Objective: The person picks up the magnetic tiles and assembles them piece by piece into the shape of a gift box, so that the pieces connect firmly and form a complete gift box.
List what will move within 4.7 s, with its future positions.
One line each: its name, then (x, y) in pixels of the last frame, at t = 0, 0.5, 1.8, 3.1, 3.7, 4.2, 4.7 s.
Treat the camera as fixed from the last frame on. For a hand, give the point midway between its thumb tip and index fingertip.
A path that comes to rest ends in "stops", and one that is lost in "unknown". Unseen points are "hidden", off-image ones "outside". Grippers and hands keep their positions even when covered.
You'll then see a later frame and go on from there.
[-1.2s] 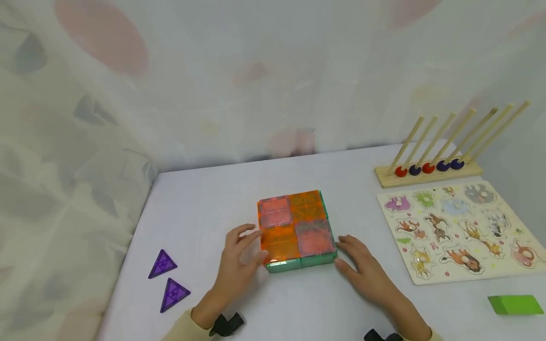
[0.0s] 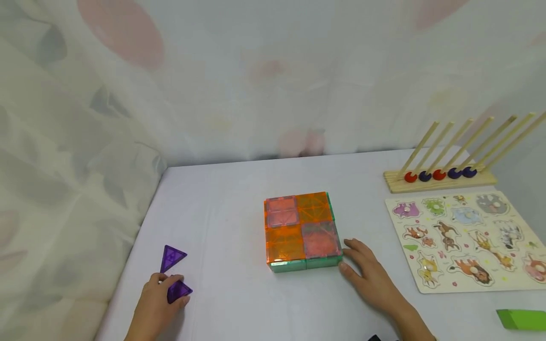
purple triangular magnetic tile: (177, 291) (182, 298) (289, 223) (319, 217) stops
left hand: (178, 290) (180, 300) (283, 226) (316, 218) (311, 213) (199, 220) (169, 255)

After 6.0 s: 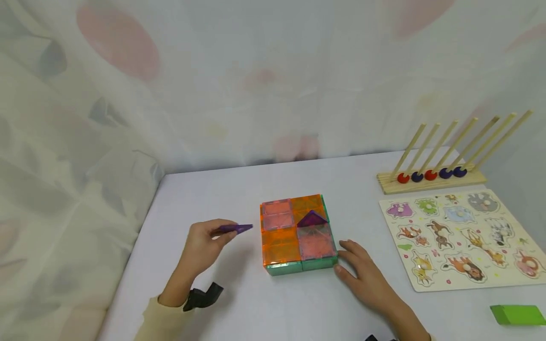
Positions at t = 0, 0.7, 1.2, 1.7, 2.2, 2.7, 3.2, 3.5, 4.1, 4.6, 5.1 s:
purple triangular magnetic tile: (312, 220) (312, 220) (312, 220) (312, 220) (312, 220) (312, 220) (312, 220) (296, 206) (294, 213) (274, 216) (274, 216)
purple triangular magnetic tile: (234, 228) (277, 224) (278, 224) (278, 224) (279, 225) (278, 225) (278, 225) (291, 237) (301, 245) (305, 213) (306, 217)
left hand: (230, 232) (275, 229) (275, 230) (276, 227) (275, 228) (256, 206) (263, 205) (255, 240) (255, 208) (254, 244) (258, 237)
right hand: (330, 261) (329, 262) (329, 262) (329, 262) (329, 262) (331, 269) (309, 277) (318, 232) (322, 269) (314, 224) (315, 233)

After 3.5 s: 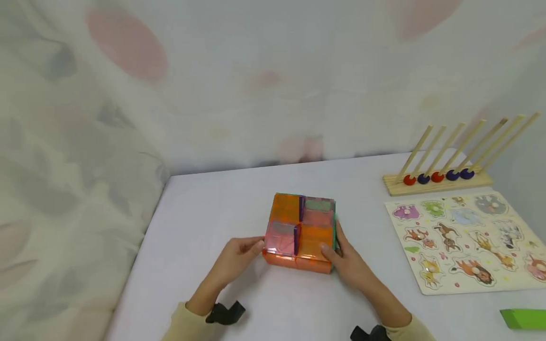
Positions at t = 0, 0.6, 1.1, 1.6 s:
purple triangular magnetic tile: (302, 207) (300, 214) (279, 217) (279, 218)
purple triangular magnetic tile: (297, 239) (307, 247) (311, 214) (313, 218)
left hand: (261, 241) (260, 209) (259, 245) (264, 238)
right hand: (324, 234) (328, 272) (320, 225) (322, 235)

